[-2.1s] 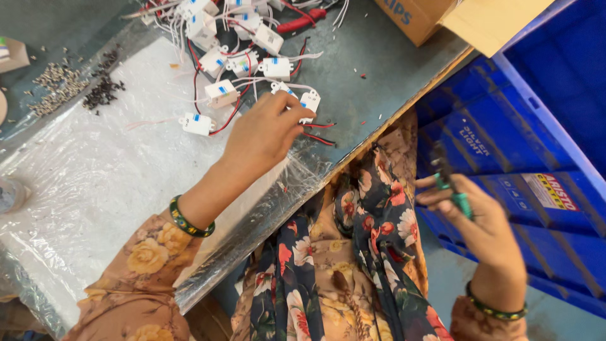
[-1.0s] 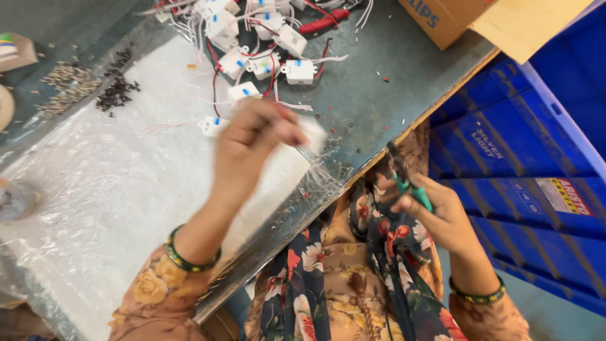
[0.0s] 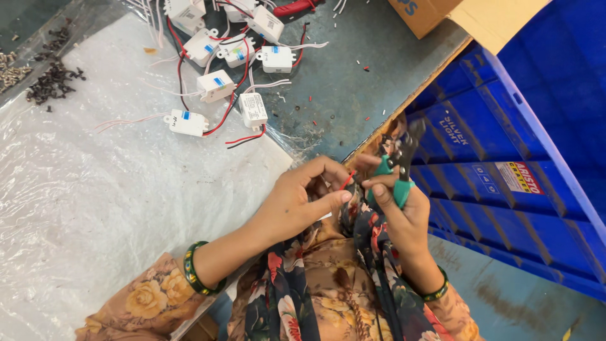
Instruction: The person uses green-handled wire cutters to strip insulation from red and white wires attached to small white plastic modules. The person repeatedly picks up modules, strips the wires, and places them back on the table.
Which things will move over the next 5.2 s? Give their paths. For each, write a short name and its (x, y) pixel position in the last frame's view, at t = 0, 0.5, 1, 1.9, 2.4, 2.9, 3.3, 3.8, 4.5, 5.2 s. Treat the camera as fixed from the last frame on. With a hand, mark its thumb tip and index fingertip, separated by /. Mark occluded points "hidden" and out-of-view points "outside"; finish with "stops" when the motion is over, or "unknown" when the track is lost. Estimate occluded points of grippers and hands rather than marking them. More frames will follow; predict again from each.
green-handled wire cutters: (400, 166) (371, 188) (367, 192) (375, 195) (366, 196) (355, 203) (395, 167) (405, 164) (375, 193) (375, 196)
white plastic module with wires: (325, 214) (321, 205) (321, 206) (321, 209) (320, 211) (301, 218) (314, 215) stops
left hand: (347, 200)/(345, 186) (338, 185)/(344, 179) (340, 187)/(347, 182) (342, 188)/(348, 182) (341, 186)/(335, 193) (332, 177)/(337, 196) (340, 186)/(344, 201) (347, 194)/(350, 199) (343, 190)/(349, 186) (343, 191)/(346, 187)
right hand: (373, 186)/(366, 183) (369, 212)/(361, 174) (366, 210)/(359, 173) (357, 201)/(379, 204) (354, 210)/(360, 204) (363, 224)/(336, 194) (368, 199)/(357, 184) (363, 196)/(366, 193) (369, 205)/(366, 175) (373, 208)/(371, 195)

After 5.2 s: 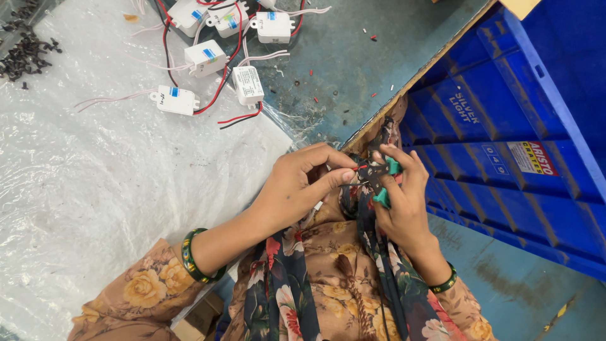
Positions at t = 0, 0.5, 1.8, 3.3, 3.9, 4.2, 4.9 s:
green-handled wire cutters: (381, 179) (387, 183) (361, 188) (429, 155) (421, 152) (424, 149) (390, 171)
white plastic module with wires: (318, 205) (319, 206) (323, 185) (338, 217) (344, 207) (342, 206) (343, 199)
left hand: (349, 176)/(352, 171) (350, 178)/(353, 172) (284, 107)/(304, 111) (360, 206)/(356, 197) (360, 196)/(358, 193) (360, 191)/(356, 185) (354, 178)/(358, 170)
right hand: (378, 192)/(377, 178) (365, 192)/(390, 184) (342, 207)/(334, 203) (381, 193)/(382, 187) (374, 190)/(376, 185) (379, 181)/(377, 181) (392, 188)/(378, 157)

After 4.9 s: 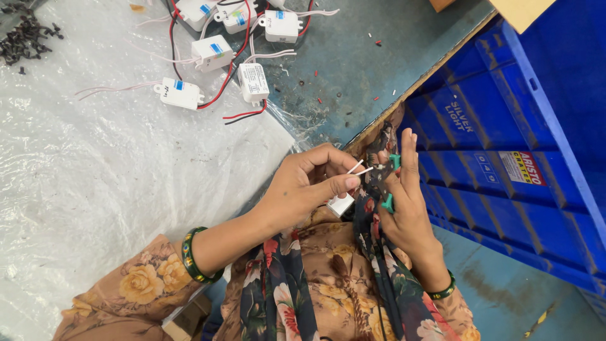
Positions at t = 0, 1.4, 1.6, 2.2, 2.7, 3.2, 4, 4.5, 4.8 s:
green-handled wire cutters: (387, 178) (388, 185) (387, 185) (373, 182) (407, 166) (375, 171) (374, 175) (376, 175) (381, 177)
left hand: (353, 183)/(357, 176) (356, 184)/(356, 179) (356, 187)/(354, 180) (351, 175)/(357, 168) (351, 177)/(352, 170) (346, 167)/(353, 166) (348, 172)/(354, 169) stops
right hand: (388, 194)/(375, 164) (372, 190)/(389, 180) (370, 189)/(387, 181) (364, 195)/(358, 178) (397, 176)/(373, 164) (371, 184)/(369, 171) (374, 195)/(358, 167) (368, 187)/(368, 173) (357, 191)/(377, 173)

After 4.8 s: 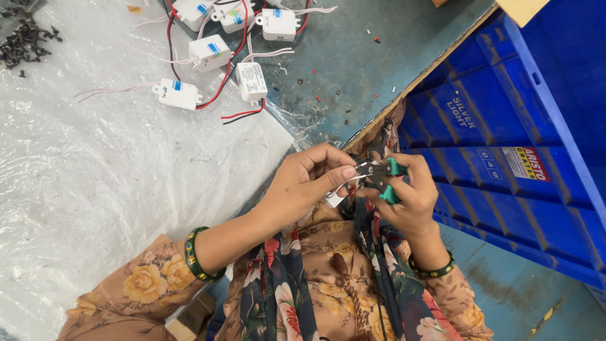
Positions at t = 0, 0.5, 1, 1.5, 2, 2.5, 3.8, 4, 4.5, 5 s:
green-handled wire cutters: (382, 176) (379, 179) (395, 166) (388, 174) outside (350, 286) (434, 164) (432, 155) (433, 144) (409, 170)
white plastic module with wires: (334, 198) (331, 199) (327, 201) (355, 185) hidden hidden hidden hidden hidden hidden
white plastic module with wires: (250, 81) (250, 81) (250, 81) (250, 81) (250, 81) (250, 81) (305, 160) (329, 202) (338, 206) (340, 200)
left hand: (349, 174)/(353, 170) (351, 177)/(350, 177) (343, 160)/(349, 169) (329, 140)/(341, 141) (334, 133)/(343, 128) (332, 143)/(338, 139) (357, 144)/(354, 139) (382, 184)/(380, 181) (378, 181)/(375, 179) (378, 172)/(382, 164)
right hand: (357, 191)/(378, 173) (366, 190)/(372, 182) (391, 183)/(369, 167) (348, 197)/(365, 167) outside outside/(321, 313) (415, 185)/(410, 174) (399, 184)/(398, 171) (392, 176)/(390, 172) (409, 183)/(398, 159)

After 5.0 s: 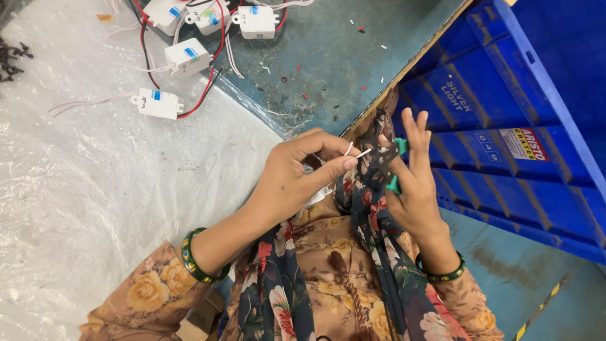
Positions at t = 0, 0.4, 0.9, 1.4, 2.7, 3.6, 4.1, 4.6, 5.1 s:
green-handled wire cutters: (391, 159) (390, 161) (387, 167) (391, 168) (391, 152) (380, 156) (382, 159) (385, 163) (432, 137)
white plastic module with wires: (320, 194) (323, 196) (323, 198) (322, 197) (319, 195) (314, 185) (313, 188) (313, 189) (313, 183)
left hand: (351, 166)/(355, 157) (353, 169)/(357, 157) (353, 170)/(358, 158) (354, 167)/(358, 158) (349, 160)/(364, 153) (347, 158)/(349, 152) (348, 163)/(349, 156) (348, 161)/(350, 156) (345, 153)/(349, 150)
right hand: (391, 172)/(379, 148) (387, 171)/(376, 151) (372, 174)/(378, 158) (365, 173)/(390, 169) (384, 172)/(359, 166) (380, 172)/(368, 154) (377, 170)/(381, 157) (374, 169)/(391, 164) (417, 158)/(380, 141)

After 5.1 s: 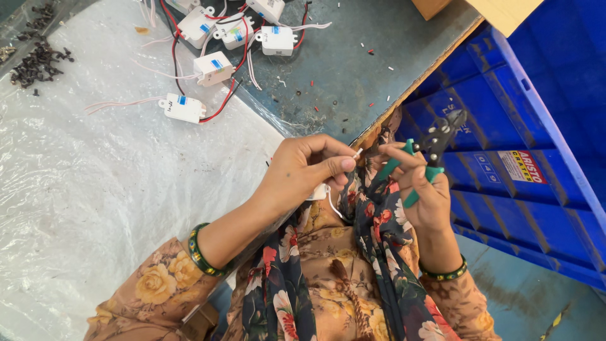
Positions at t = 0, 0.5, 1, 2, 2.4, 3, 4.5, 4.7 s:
green-handled wire cutters: (428, 152) (413, 150) (442, 144) (366, 172) (411, 164) (465, 164) (404, 180) (391, 181)
white plastic module with wires: (318, 192) (322, 196) (325, 199) (325, 211) (343, 215) hidden (324, 208) (325, 205)
left hand: (350, 162)/(353, 161) (361, 181)/(360, 181) (358, 174)/(361, 173) (290, 162)/(298, 164) (294, 190)/(318, 203) (382, 224)/(390, 193) (355, 176)/(354, 166) (355, 174)/(355, 166)
right hand: (414, 170)/(381, 155) (370, 180)/(369, 174) (429, 161)/(411, 150) (360, 193)/(344, 187) (379, 189)/(375, 185) (412, 190)/(415, 186) (384, 185)/(384, 181) (391, 186)/(385, 172)

